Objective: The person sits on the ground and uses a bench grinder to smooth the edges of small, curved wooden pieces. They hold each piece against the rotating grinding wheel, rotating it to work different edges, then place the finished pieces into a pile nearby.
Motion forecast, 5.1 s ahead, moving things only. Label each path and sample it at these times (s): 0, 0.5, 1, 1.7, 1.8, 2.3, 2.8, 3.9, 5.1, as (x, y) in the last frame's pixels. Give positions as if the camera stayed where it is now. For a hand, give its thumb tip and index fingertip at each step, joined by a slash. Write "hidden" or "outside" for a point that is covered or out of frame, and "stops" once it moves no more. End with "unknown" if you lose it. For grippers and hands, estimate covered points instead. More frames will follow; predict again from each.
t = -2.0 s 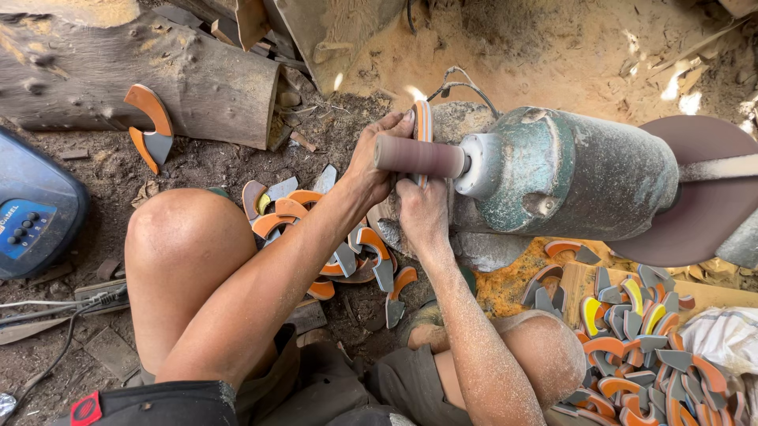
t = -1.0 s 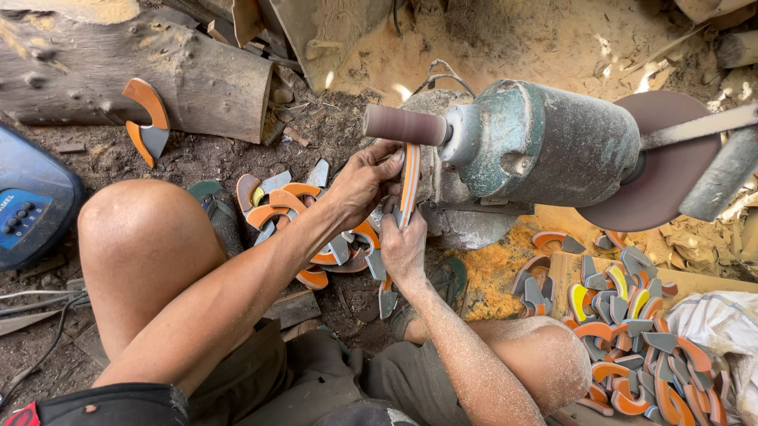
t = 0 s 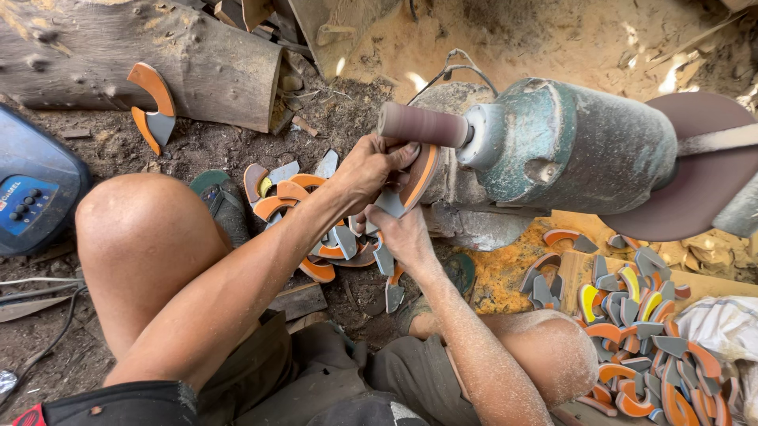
curved orange and gray wooden piece: (415, 181) (417, 137) (415, 150) (406, 201) (408, 198) (410, 157) (410, 143) (410, 191) (429, 190)
left hand: (415, 151)/(419, 157) (411, 91)/(419, 95) (412, 111)/(415, 117) (408, 164)/(417, 167) (408, 157)/(415, 162) (405, 112)/(410, 118) (402, 86)/(411, 95) (406, 159)/(419, 148) (412, 165)/(431, 147)
right hand: (371, 212)/(365, 216) (388, 177)/(386, 186) (387, 190)/(380, 205) (347, 224)/(343, 218) (350, 221)/(342, 217) (382, 183)/(378, 181) (387, 162)/(383, 158) (355, 224)/(353, 223) (447, 210)/(436, 204)

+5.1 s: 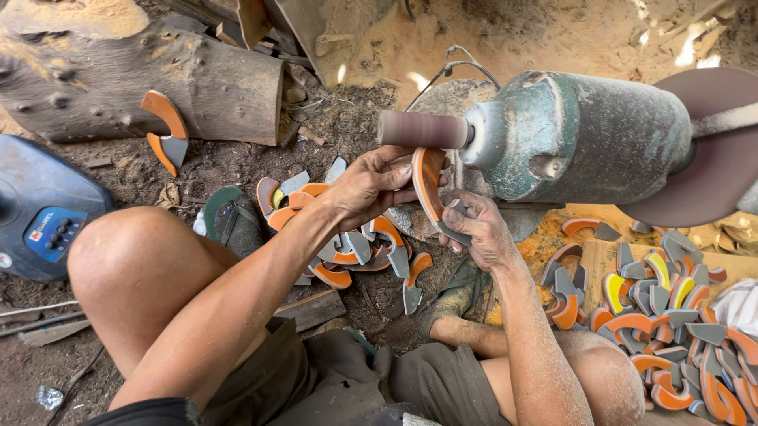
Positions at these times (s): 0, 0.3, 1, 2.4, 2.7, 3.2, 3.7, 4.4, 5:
curved orange and gray wooden piece: (430, 192) (430, 189) (422, 138) (425, 192) (426, 171) (426, 130) (420, 187) (424, 206) (413, 199)
left hand: (410, 168)/(429, 148) (413, 149)/(432, 140) (411, 80)/(418, 70) (413, 159)/(425, 142) (412, 122)/(416, 121) (413, 86)/(414, 88) (410, 148)/(418, 137) (408, 164)/(402, 160) (406, 148)/(425, 151)
right hand: (449, 210)/(439, 204) (447, 194)/(437, 205) (434, 148)/(422, 154) (437, 208)/(419, 221) (426, 182)/(415, 193) (426, 150)/(418, 156) (431, 195)/(414, 213) (460, 205)/(405, 202) (426, 180)/(404, 201)

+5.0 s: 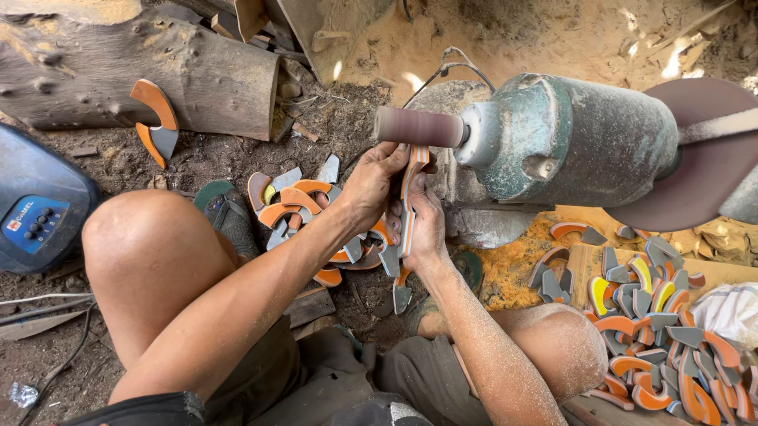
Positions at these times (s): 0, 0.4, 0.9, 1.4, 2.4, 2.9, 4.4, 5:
curved orange and gray wooden piece: (410, 195) (405, 181) (407, 185) (403, 195) (439, 105) (439, 104) (427, 123) (414, 174)
left hand: (404, 143)/(423, 147) (411, 136)/(422, 133) (408, 138)/(422, 137) (400, 144)/(416, 140) (420, 114)/(427, 102) (419, 115)/(421, 99) (416, 118)/(421, 105) (405, 171)/(418, 159)
right hand: (424, 176)/(401, 197) (421, 156)/(404, 182) (424, 157)/(403, 186) (417, 187)/(394, 204) (406, 146)/(406, 157) (402, 142)/(403, 150) (406, 166)/(425, 164) (407, 205)/(422, 202)

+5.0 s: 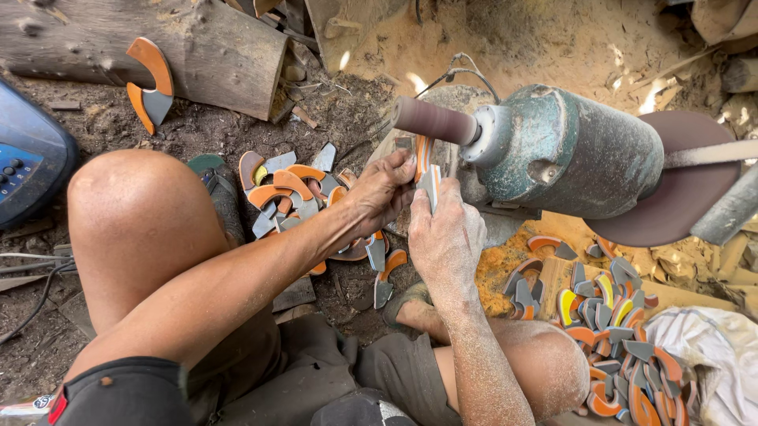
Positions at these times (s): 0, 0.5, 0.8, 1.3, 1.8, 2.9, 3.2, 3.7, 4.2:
curved orange and gray wooden piece: (425, 166) (434, 162) (441, 138) (432, 178) (450, 138) (450, 142) (453, 136) (441, 152) (432, 178)
left hand: (415, 162)/(427, 154) (415, 155)/(428, 147) (431, 131)/(440, 132) (417, 175)/(432, 170) (434, 137)/(440, 132) (431, 134)/(438, 137) (439, 122)/(437, 124) (425, 138)/(436, 135) (413, 169)/(418, 164)
right hand: (420, 194)/(434, 193) (431, 184)/(441, 185) (428, 161)/(444, 165) (440, 202)/(444, 208) (438, 162)/(448, 165) (447, 174)/(444, 173) (445, 162)/(442, 163) (449, 180)/(447, 185) (451, 206)/(442, 202)

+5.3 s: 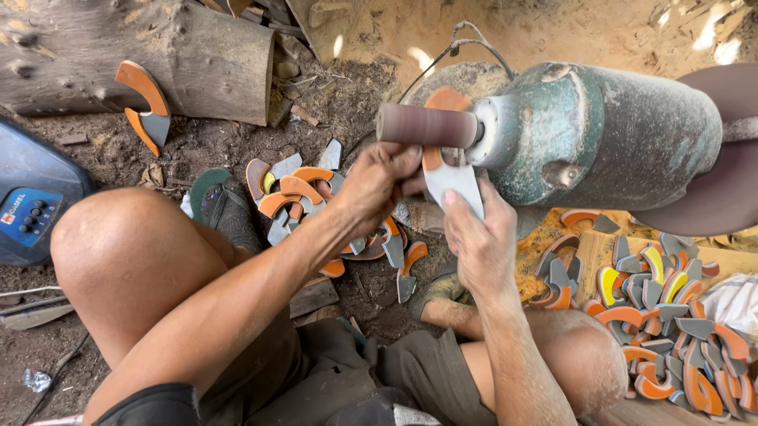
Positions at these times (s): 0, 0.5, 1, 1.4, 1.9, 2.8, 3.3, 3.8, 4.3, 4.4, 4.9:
curved orange and gray wooden piece: (441, 163) (438, 140) (434, 177) (420, 203) (421, 165) (425, 177) (428, 152) (426, 150) (421, 175) (420, 179) (424, 202)
left hand: (418, 151)/(429, 144) (419, 125)/(419, 129) (409, 165)/(422, 158) (394, 158)/(411, 156) (407, 83)/(419, 85) (410, 97)/(429, 106) (400, 71)/(416, 70) (398, 66)/(415, 63) (406, 93)/(418, 97) (406, 99)/(417, 103) (414, 136)/(437, 139)
right hand: (451, 196)/(445, 192) (434, 177)/(430, 171) (452, 210)/(447, 208) (430, 229)/(433, 223) (436, 193)/(413, 171) (431, 201)/(417, 191) (445, 173)/(429, 164) (444, 166)/(429, 159) (426, 197)/(416, 191) (426, 203)/(413, 191) (430, 225)/(413, 219)

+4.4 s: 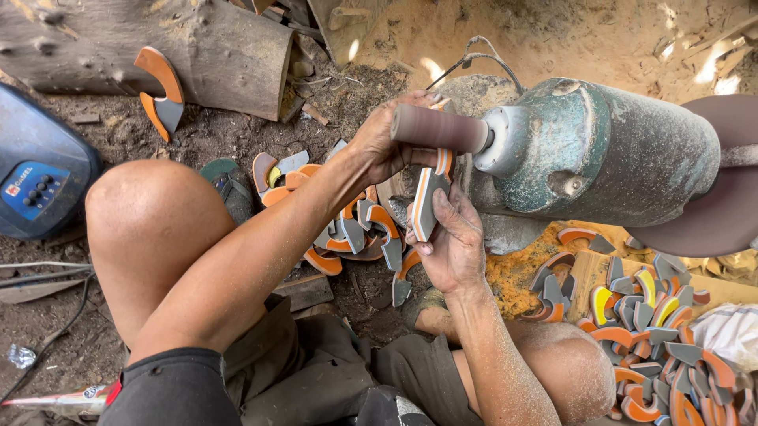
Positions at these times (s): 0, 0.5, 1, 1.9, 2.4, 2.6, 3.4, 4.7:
curved orange and gray wooden piece: (437, 172) (439, 194) (441, 188) (442, 179) (449, 130) (442, 143) (421, 225) (419, 204)
left hand: (430, 94)/(439, 99) (434, 130)/(455, 135) (436, 118)/(455, 128) (435, 107)/(455, 120) (440, 46)/(452, 49) (442, 56)/(453, 63) (437, 165)/(447, 175) (424, 156)/(441, 151)
right hand: (443, 193)/(430, 182) (445, 215)/(428, 209) (448, 205)/(433, 196) (450, 194)/(433, 187) (463, 152)/(444, 150) (455, 164)/(438, 160) (440, 219)/(410, 220) (441, 189)/(406, 207)

